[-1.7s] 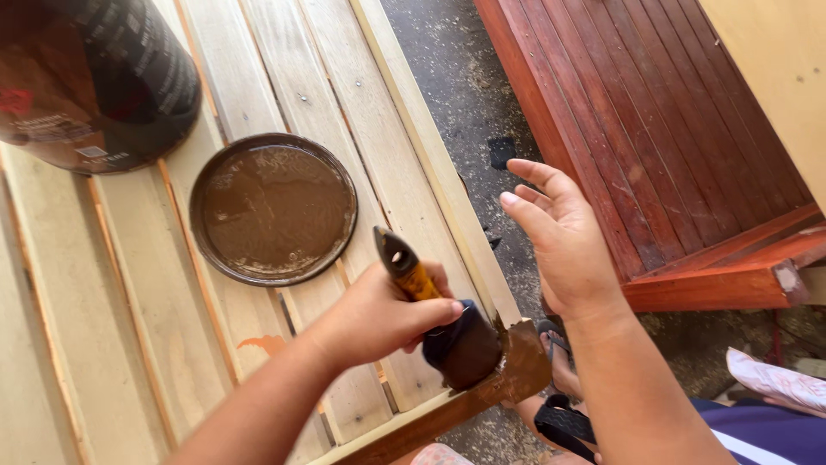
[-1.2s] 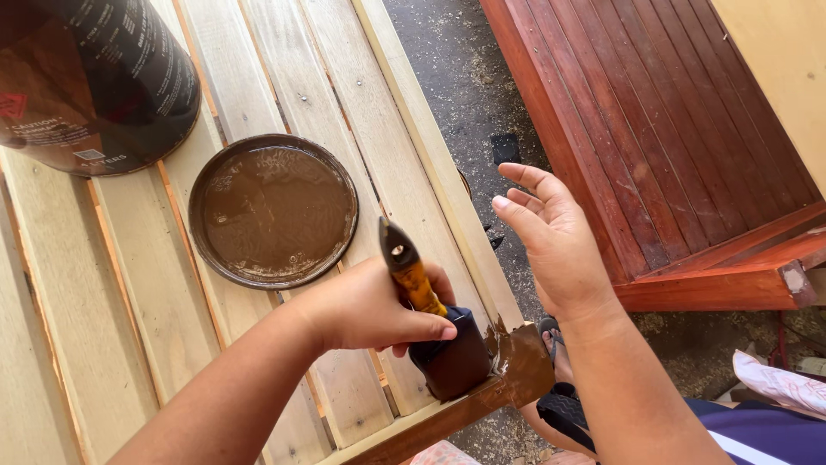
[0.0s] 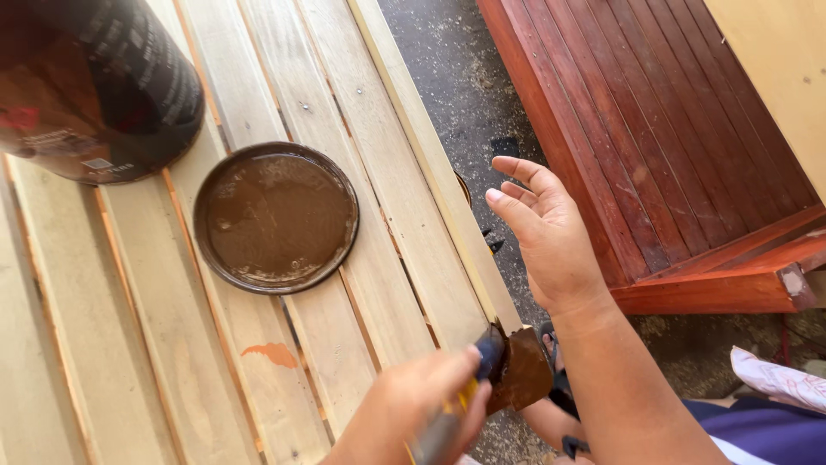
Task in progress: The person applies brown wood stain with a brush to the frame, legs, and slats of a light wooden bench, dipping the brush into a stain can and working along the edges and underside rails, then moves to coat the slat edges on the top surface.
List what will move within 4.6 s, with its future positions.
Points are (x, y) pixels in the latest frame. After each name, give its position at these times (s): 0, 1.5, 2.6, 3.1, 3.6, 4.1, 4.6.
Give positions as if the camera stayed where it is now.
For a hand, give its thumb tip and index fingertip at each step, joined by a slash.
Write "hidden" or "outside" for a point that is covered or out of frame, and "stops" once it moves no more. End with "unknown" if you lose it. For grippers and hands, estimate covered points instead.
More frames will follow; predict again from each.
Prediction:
paintbrush with yellow and black handle: (465, 391) (452, 333) (457, 317) (460, 327) (446, 353) (466, 349) (410, 325)
left hand: (478, 374)/(466, 346) (462, 341)/(457, 328) (476, 303)/(467, 306) (473, 309)/(465, 309) (464, 343)/(455, 332) (485, 343)/(479, 340) (431, 325)/(434, 316)
right hand: (492, 196)/(497, 162) (484, 198)/(487, 162) (490, 206)/(492, 170) (499, 210)/(501, 173) (502, 212)/(502, 176) (501, 202)/(499, 170) (511, 202)/(510, 170)

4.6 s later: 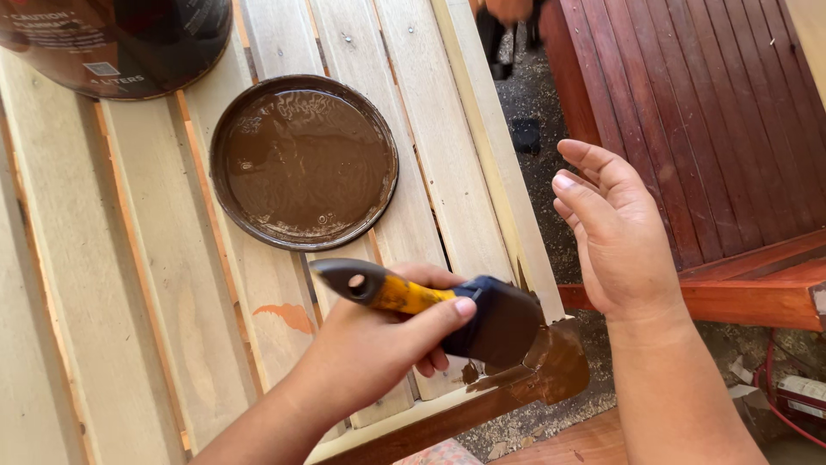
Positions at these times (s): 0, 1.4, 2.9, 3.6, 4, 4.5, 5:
paintbrush with yellow and black handle: (439, 304) (515, 382) (427, 276) (153, 151) (275, 163) (125, 215) (455, 294)
left hand: (466, 307)/(464, 297) (535, 422)/(535, 408) (473, 294)/(467, 281) (230, 149)/(178, 71) (252, 186)/(281, 115) (203, 216)/(226, 179) (484, 294)/(481, 300)
right hand: (564, 181)/(564, 146) (555, 182)/(557, 145) (570, 171)/(575, 133) (552, 163)/(561, 121) (423, 194)/(411, 178) (483, 168)/(475, 154) (576, 168)/(551, 143)

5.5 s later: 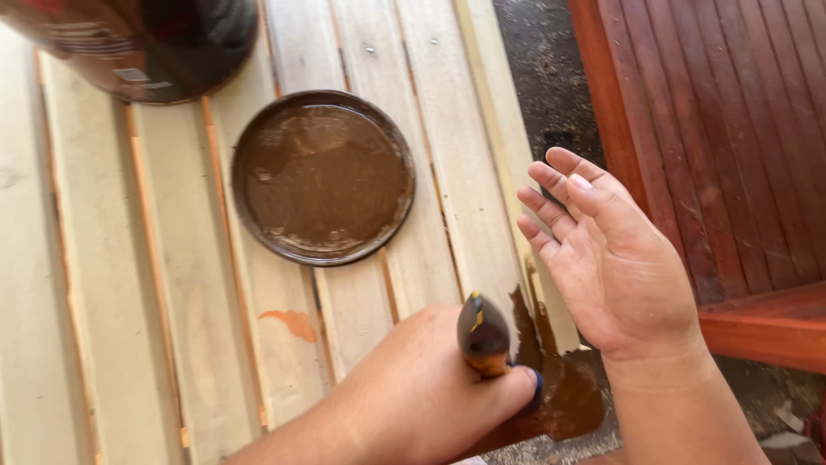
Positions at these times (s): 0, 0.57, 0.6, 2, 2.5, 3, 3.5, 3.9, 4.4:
paintbrush with yellow and black handle: (501, 368) (304, 414) (292, 419) (77, 462) (189, 444) (471, 380) (532, 333) (415, 363) (121, 461)
left hand: (520, 375)/(486, 383) (349, 426)/(332, 433) (332, 430)/(315, 442) outside (196, 463)/(179, 464) (469, 399)/(452, 396) (568, 326)/(546, 338) (442, 374)/(429, 382) outside
right hand: (583, 180)/(554, 154) (500, 174)/(480, 148) (496, 173)/(478, 147) (302, 206)/(308, 165) (373, 204)/(377, 160) (613, 168)/(586, 134) (692, 158)/(651, 123) (570, 146)/(544, 111) (263, 200)/(268, 159)

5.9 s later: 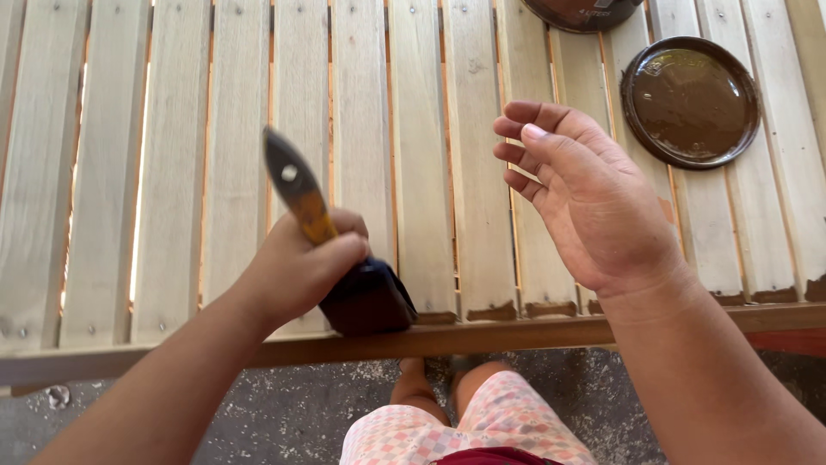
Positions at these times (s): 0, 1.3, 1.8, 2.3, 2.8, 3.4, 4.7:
paintbrush with yellow and black handle: (330, 245) (300, 254) (332, 143) (723, 75) (670, 155) (346, 113) (74, 330)
left hand: (367, 245)/(370, 255) (329, 261)/(334, 274) (377, 136)/(381, 160) (706, 93)/(745, 60) (655, 162)/(696, 141) (358, 85)/(395, 118) (114, 334)/(105, 353)
right hand: (541, 138)/(516, 112) (484, 177)/(472, 151) (598, 177)/(592, 150) (774, 190)/(702, 190) (736, 186)/(659, 194) (686, 124)/(676, 111) (345, 89)/(350, 73)

